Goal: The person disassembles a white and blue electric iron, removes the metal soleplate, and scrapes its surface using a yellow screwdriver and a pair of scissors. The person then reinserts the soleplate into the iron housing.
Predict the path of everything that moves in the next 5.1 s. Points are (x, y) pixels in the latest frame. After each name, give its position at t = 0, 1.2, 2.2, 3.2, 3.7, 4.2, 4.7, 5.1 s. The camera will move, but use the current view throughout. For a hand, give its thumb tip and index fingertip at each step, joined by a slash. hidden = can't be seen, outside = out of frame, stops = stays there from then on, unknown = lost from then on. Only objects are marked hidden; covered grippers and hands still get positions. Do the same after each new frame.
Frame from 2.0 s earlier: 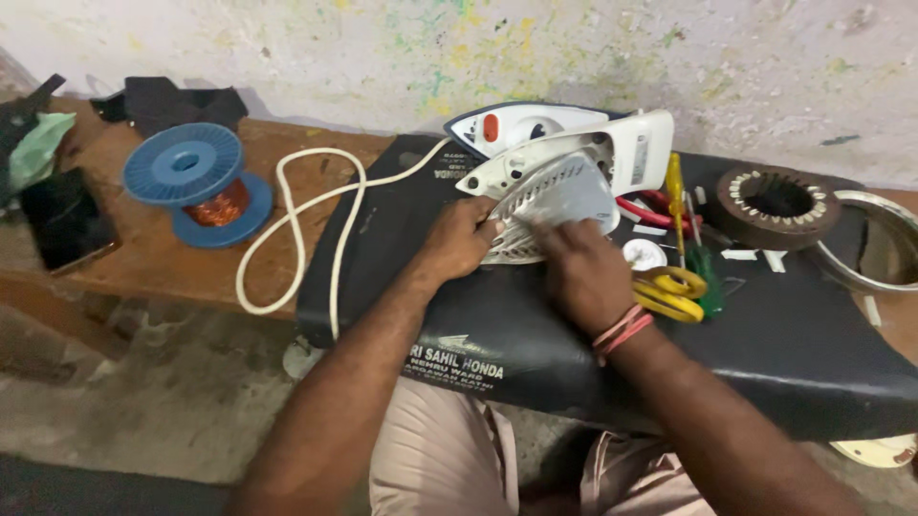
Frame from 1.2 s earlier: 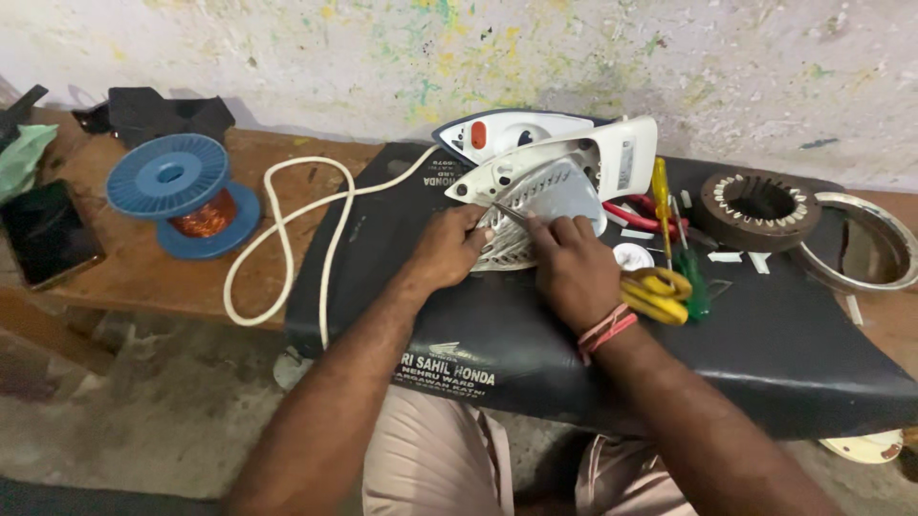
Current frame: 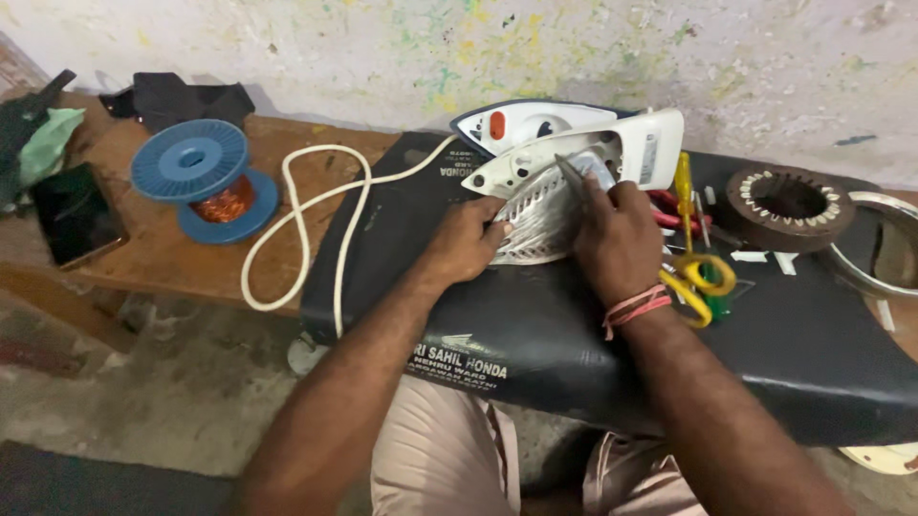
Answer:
yellow-handled scissors: (677, 280) (699, 295) (706, 297) (662, 281) (682, 222) (687, 196) (681, 222) (681, 248)
left hand: (505, 226)/(506, 209) (502, 225)/(503, 213) (500, 227)/(502, 213) (500, 214)/(506, 205) (510, 224)/(500, 221) (511, 226)/(495, 226) (510, 224)/(501, 215) (507, 222)/(496, 217)
right hand: (580, 218)/(574, 182) (592, 249)/(580, 219) (593, 248)/(579, 210) (558, 280)/(529, 253) (565, 250)/(541, 234) (562, 236)/(544, 224) (559, 250)/(541, 236) (556, 259)/(539, 239)

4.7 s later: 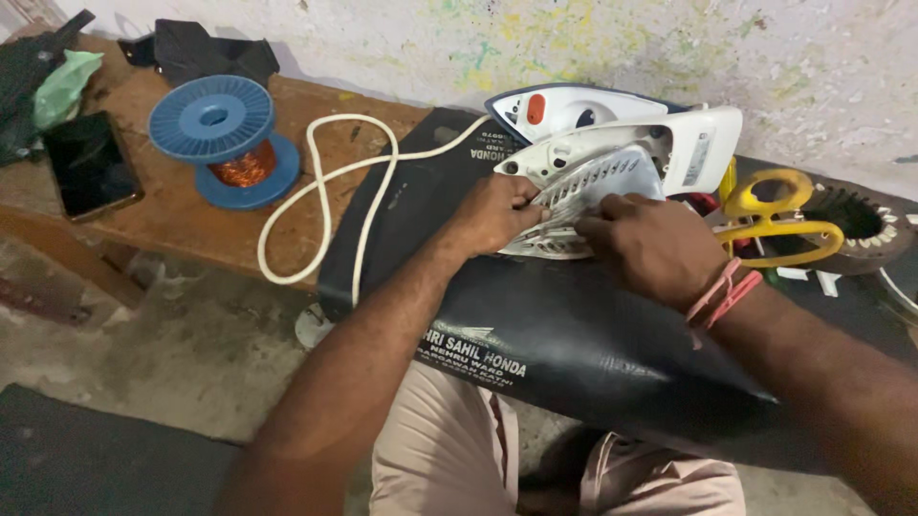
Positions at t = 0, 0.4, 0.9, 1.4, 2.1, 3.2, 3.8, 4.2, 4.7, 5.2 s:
yellow-handled scissors: (739, 229) (734, 256) (755, 251) (747, 278) (735, 272) (717, 285) (735, 264) (735, 262) (706, 277) (721, 262)
right hand: (600, 246)/(581, 229) (594, 255)/(577, 232) (609, 245)/(590, 219) (623, 251)/(613, 217) (628, 261)/(621, 244) (612, 248)/(604, 222) (614, 231)/(608, 208) (615, 221)/(611, 204) (596, 244)/(584, 221) (601, 236)/(597, 212)

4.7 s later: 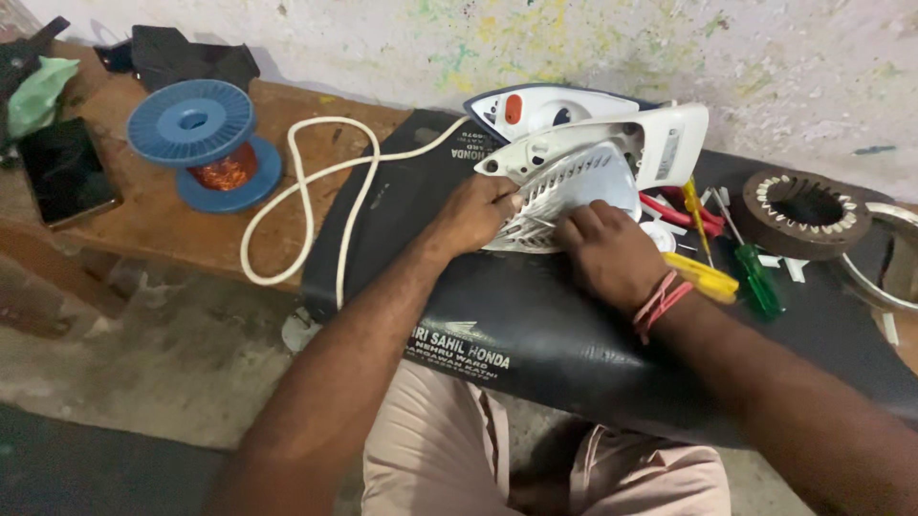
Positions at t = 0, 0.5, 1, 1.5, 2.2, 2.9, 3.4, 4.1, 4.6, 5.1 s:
yellow-handled scissors: (683, 268) (697, 253) (679, 263) (667, 265) (668, 275) (672, 273) (680, 260) (773, 218) (772, 226) (643, 244)
metal iron soleplate: (568, 195) (562, 203) (555, 199) (563, 193) (567, 199) (556, 204) (569, 201) (593, 207) (587, 204) (604, 213)
left hand: (519, 198)/(518, 200) (521, 201)/(518, 203) (518, 196)/(517, 198) (518, 192)/(517, 195) (518, 192)/(516, 196) (516, 193)/(513, 199) (521, 189)/(520, 189) (560, 223)/(525, 188) (538, 187)/(520, 193) (626, 217)/(611, 189)
right hand: (576, 240)/(564, 217) (581, 232)/(577, 208) (572, 229)/(571, 207) (567, 240)/(558, 213) (567, 242)/(556, 221) (570, 231)/(566, 214) (578, 262)/(559, 237) (864, 142)/(854, 146) (854, 156)/(848, 158) (645, 203)/(646, 163)

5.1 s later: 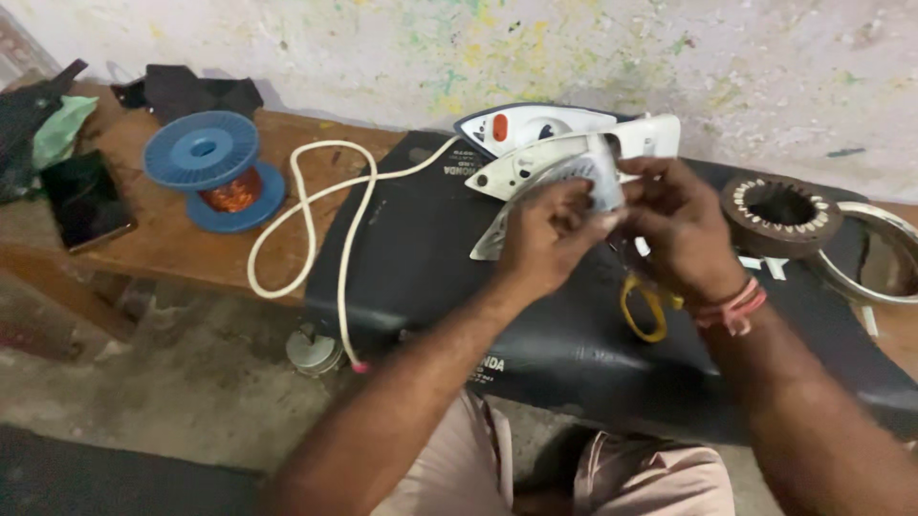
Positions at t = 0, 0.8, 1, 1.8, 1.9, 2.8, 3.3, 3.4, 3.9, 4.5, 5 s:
yellow-handled scissors: (625, 247) (604, 240) (596, 243) (608, 226) (622, 221) (693, 266) (677, 281) (679, 271) (692, 278) (686, 272) (677, 282)
metal iron soleplate: (542, 193) (542, 193) (542, 193) (542, 193) (563, 211) (548, 195) (547, 181) (544, 183) (546, 190) stops
left hand: (608, 222)/(593, 197) (572, 197)/(568, 208) (535, 185)/(542, 198) (473, 223)/(469, 197) (491, 218)/(486, 208) (520, 207)/(518, 208) stops
right hand: (624, 209)/(624, 172) (591, 252)/(607, 227) (585, 255)/(601, 232) (607, 233)/(616, 220) (622, 225)/(622, 216) (601, 224)/(583, 191) (581, 242)/(563, 211) (580, 243)/(564, 220) (592, 227)/(580, 209) stops

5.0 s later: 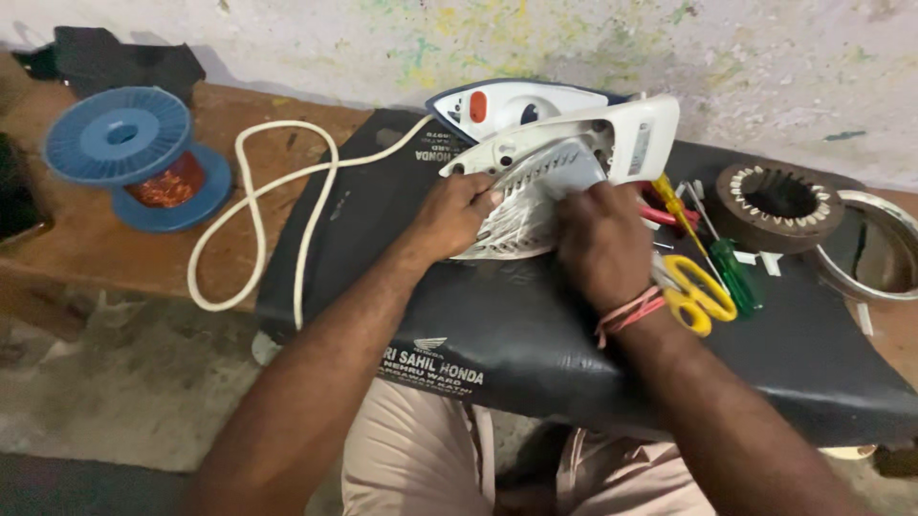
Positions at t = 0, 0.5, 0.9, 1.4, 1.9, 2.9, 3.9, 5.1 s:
yellow-handled scissors: (671, 281) (678, 282) (661, 292) (683, 291) (678, 286) (644, 268) (652, 267) (629, 269)
left hand: (503, 193)/(501, 193) (500, 194)/(499, 191) (504, 192)/(498, 195) (500, 192)/(496, 191) (502, 192)/(503, 186) (503, 192)/(505, 184) (500, 197)/(503, 189) (459, 236)/(485, 209)
right hand: (582, 212)/(574, 199) (575, 215)/(566, 198) (570, 218)/(566, 205) (573, 209)/(570, 193) (586, 200)/(579, 178) (552, 212)/(541, 184) (548, 204)/(544, 175) (524, 237)/(513, 211)

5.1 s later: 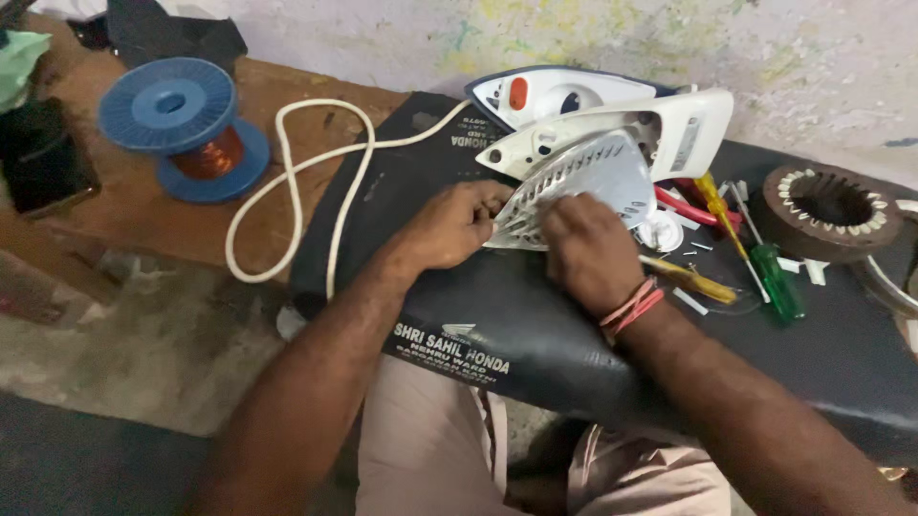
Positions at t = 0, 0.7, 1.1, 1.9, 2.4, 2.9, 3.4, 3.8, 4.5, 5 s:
yellow-handled scissors: (667, 272) (674, 285) (685, 275) (692, 279) (678, 283) (676, 284) (679, 274) (682, 276) (669, 284) (676, 281)
right hand: (556, 232)/(548, 204) (570, 221)/(562, 191) (575, 212)/(573, 183) (579, 208)/(578, 177) (568, 225)/(564, 195) (568, 226)/(559, 195) (568, 226)/(563, 190) (568, 226)/(563, 194) (554, 237)/(541, 217) (563, 227)/(552, 205)

